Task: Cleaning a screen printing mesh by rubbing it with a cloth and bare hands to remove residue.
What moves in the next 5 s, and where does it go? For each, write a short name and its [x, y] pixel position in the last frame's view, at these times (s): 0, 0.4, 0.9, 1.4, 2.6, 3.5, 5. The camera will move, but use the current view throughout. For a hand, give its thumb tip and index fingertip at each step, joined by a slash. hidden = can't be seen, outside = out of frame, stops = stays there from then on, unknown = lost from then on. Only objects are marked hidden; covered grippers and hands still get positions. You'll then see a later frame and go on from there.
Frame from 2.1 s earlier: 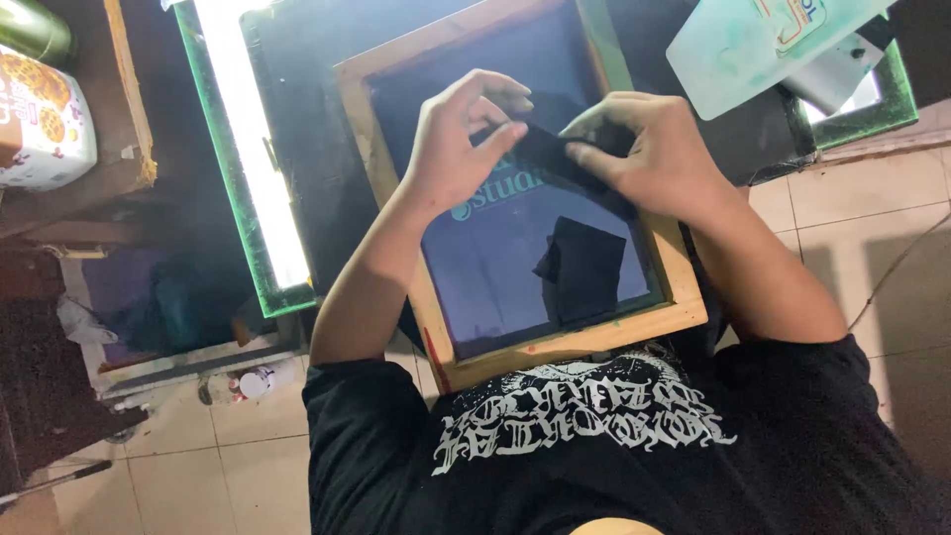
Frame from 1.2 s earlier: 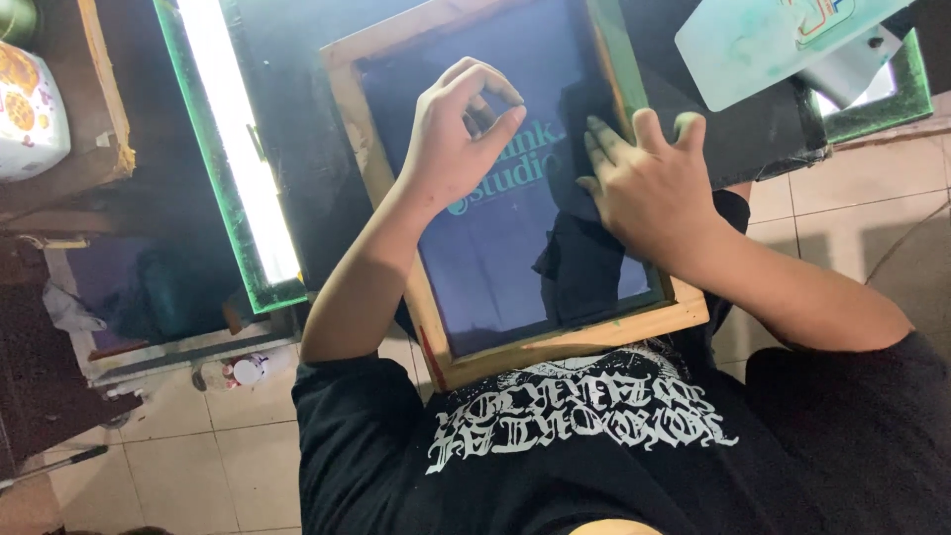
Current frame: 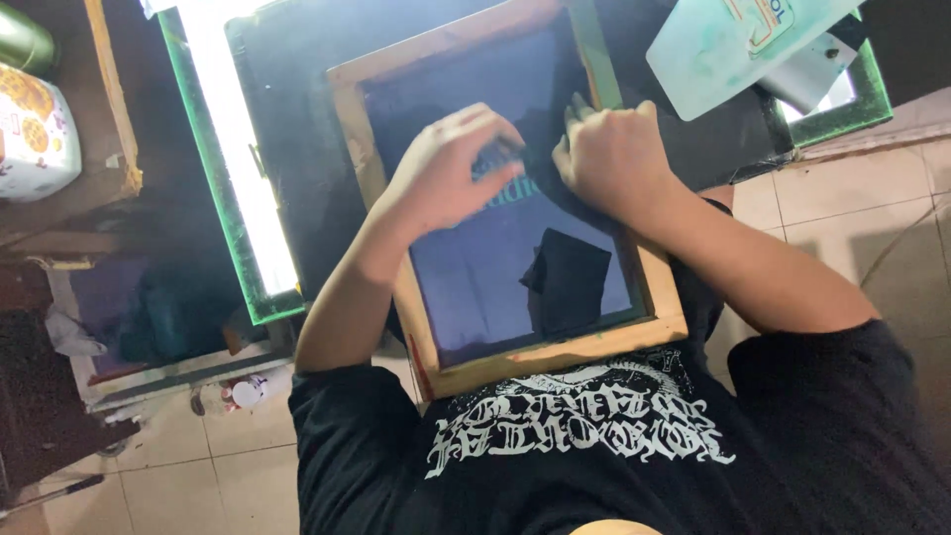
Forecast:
black wiping cloth: [574, 111] [568, 100] [569, 88] [552, 44] [581, 132] [578, 144] [568, 158]
wooden screen printing frame: [505, 193] [502, 192] [503, 184] [501, 176] [496, 175] [496, 175] [490, 170]
left hand: [518, 165]/[516, 148] [579, 357]/[609, 288] [574, 318]/[627, 259] [571, 312]/[624, 242] [595, 296]/[562, 265] [498, 78]/[477, 121] [512, 85]/[488, 125]
right hand: [564, 139]/[592, 152] [548, 148]/[561, 94] [564, 125]/[564, 87] [546, 67]/[567, 57] [569, 177]/[576, 162] [577, 187]/[574, 152] [557, 219]/[553, 178]

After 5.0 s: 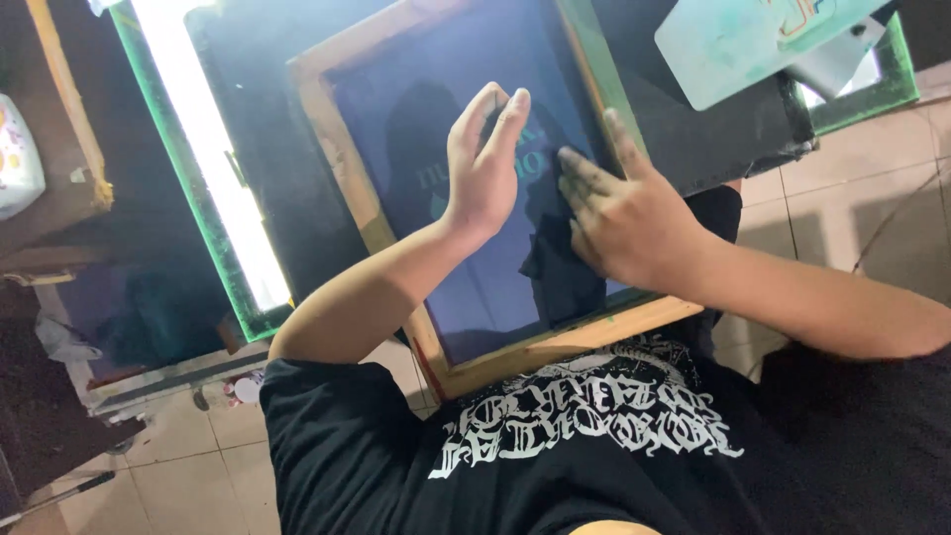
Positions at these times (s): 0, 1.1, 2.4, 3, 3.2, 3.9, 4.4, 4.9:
black wiping cloth: [578, 160] hidden [530, 26] [577, 138] [561, 112] [571, 98] outside [554, 73]
left hand: [519, 92]/[494, 136] [521, 100]/[497, 144] [545, 221]/[540, 169] [537, 238]/[535, 183] [544, 238]/[530, 191] [545, 238]/[538, 186] [519, 240]/[549, 171] [542, 236]/[547, 175]
right hand: [568, 227]/[562, 181] [567, 72]/[569, 78] [531, 62]/[529, 14] [576, 202]/[562, 164] [557, 170]/[541, 125] [578, 155]/[559, 117] [540, 51]/[518, 7] [551, 139]/[555, 124]

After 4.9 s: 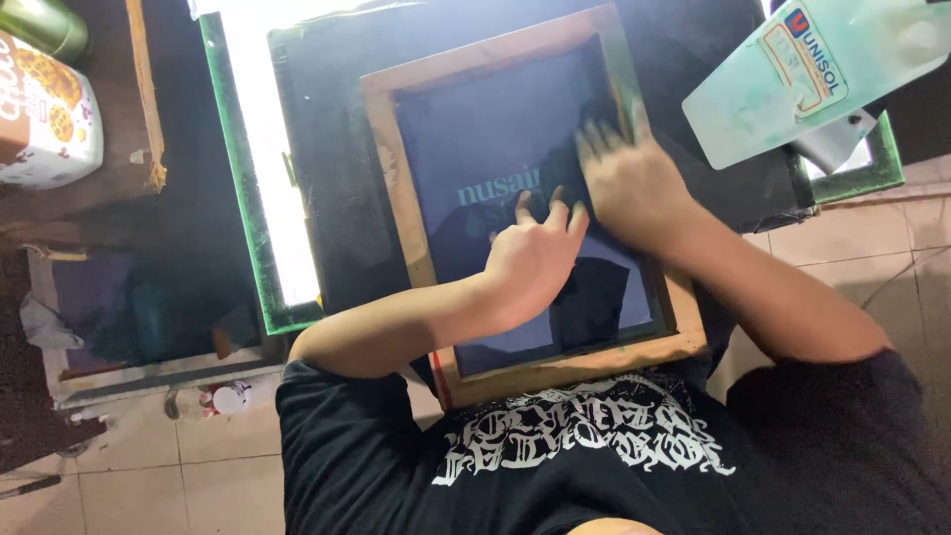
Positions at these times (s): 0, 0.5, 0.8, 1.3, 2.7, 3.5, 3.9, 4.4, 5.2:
black wiping cloth: [591, 122] [587, 127] [591, 126] [592, 127] [575, 134] [488, 142] [486, 142] [505, 151] [481, 77]
wooden screen printing frame: [530, 208] [536, 213] [536, 213] [534, 212] [513, 209] [444, 224] [438, 219] [445, 217] [444, 213]
left hand: [562, 264]/[574, 209] [544, 223]/[534, 220] [555, 241]/[527, 231] [483, 229]/[460, 200] [399, 233]/[426, 194] [341, 265]/[361, 232] [334, 256]/[355, 227] [391, 266]/[382, 226] [438, 289]/[398, 232]
right hand: [582, 177]/[587, 166] [577, 180]/[575, 162] [575, 184]/[579, 171] [596, 181]/[573, 151] [579, 187]/[556, 157] [506, 198]/[478, 172] [504, 200]/[476, 171] [515, 208]/[495, 178] [496, 128]/[468, 92]

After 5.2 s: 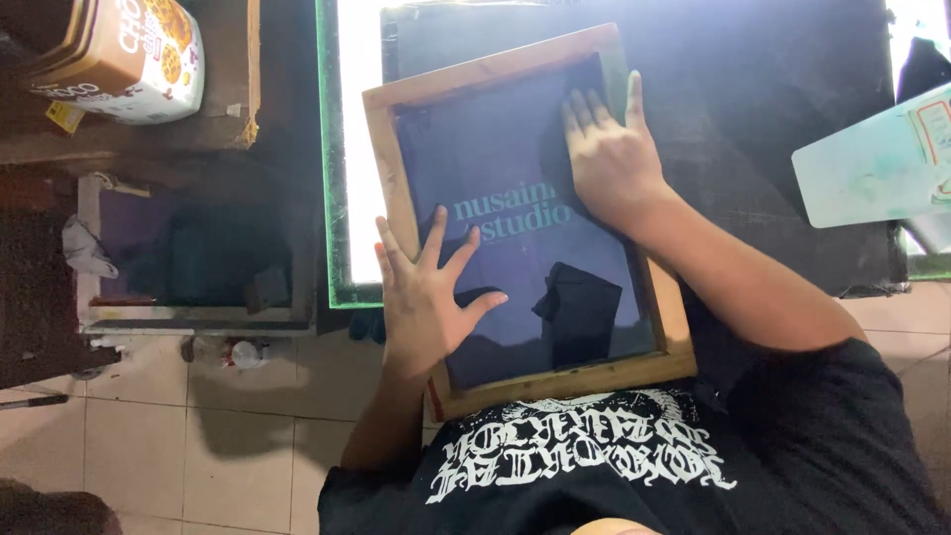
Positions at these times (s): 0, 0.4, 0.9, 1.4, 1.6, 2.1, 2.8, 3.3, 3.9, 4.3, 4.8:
black wiping cloth: [584, 89] [600, 166] [582, 79] [597, 137] [586, 84] [607, 174] [595, 134] [591, 115] [598, 166] [580, 75] [608, 202]
right hand: [587, 143]/[566, 101] [602, 222]/[582, 181] [584, 129]/[562, 86] [586, 185]/[581, 168] [575, 133]/[567, 96] [605, 230]/[588, 199] [589, 189]/[575, 156] [580, 168]/[573, 145] [591, 224]/[579, 184] [578, 126]/[563, 89] [601, 262]/[587, 223]

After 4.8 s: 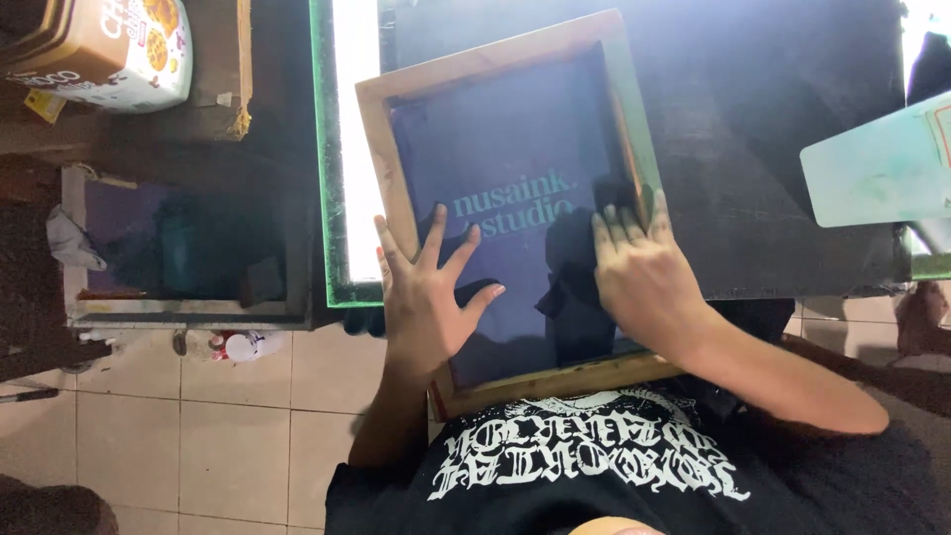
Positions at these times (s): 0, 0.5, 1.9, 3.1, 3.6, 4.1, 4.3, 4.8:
black wiping cloth: [614, 199] [591, 84] [595, 102] [583, 64] [600, 138] [614, 191] [612, 196] [616, 208]
right hand: [606, 261]/[592, 221] [582, 131]/[572, 102] [592, 150]/[579, 107] [565, 119]/[561, 72] [605, 196]/[583, 156] [614, 247]/[596, 216] [615, 254]/[598, 220] [623, 267]/[603, 241]

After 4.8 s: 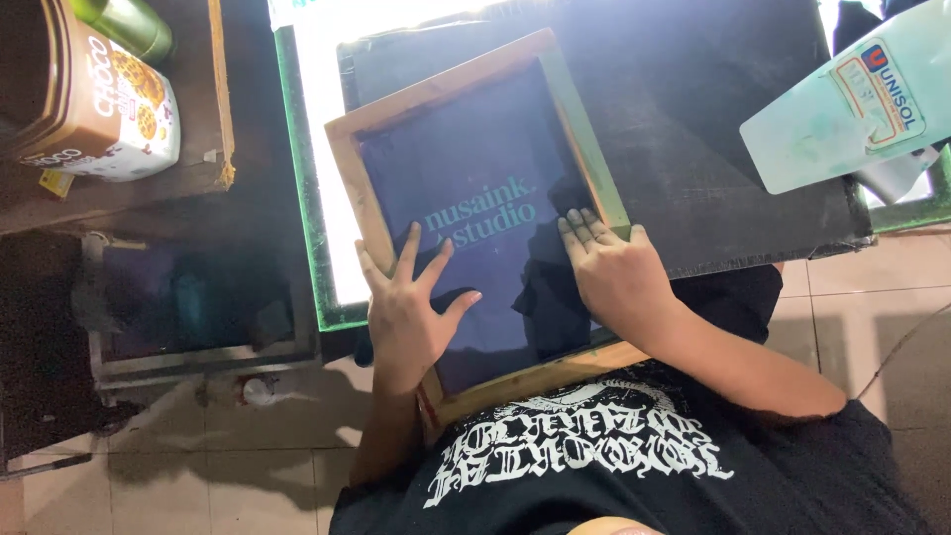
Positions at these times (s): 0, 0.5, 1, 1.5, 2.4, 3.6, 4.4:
black wiping cloth: [572, 202] [614, 205] [653, 203] [657, 199] [658, 136] [655, 97] [665, 177]
wooden screen printing frame: [495, 224] [535, 220] [578, 210] [585, 206] [581, 199] [588, 203] [583, 195]
left hand: [479, 296]/[449, 246] [504, 287]/[483, 238] [465, 245]/[505, 217] [469, 251]/[511, 218] [562, 290]/[554, 237] stops
right hand: [587, 256]/[566, 235] [627, 258]/[603, 235] [665, 251]/[641, 230] [661, 257]/[640, 226] [646, 160]/[641, 131] [645, 134]/[644, 94] [646, 236]/[652, 194]

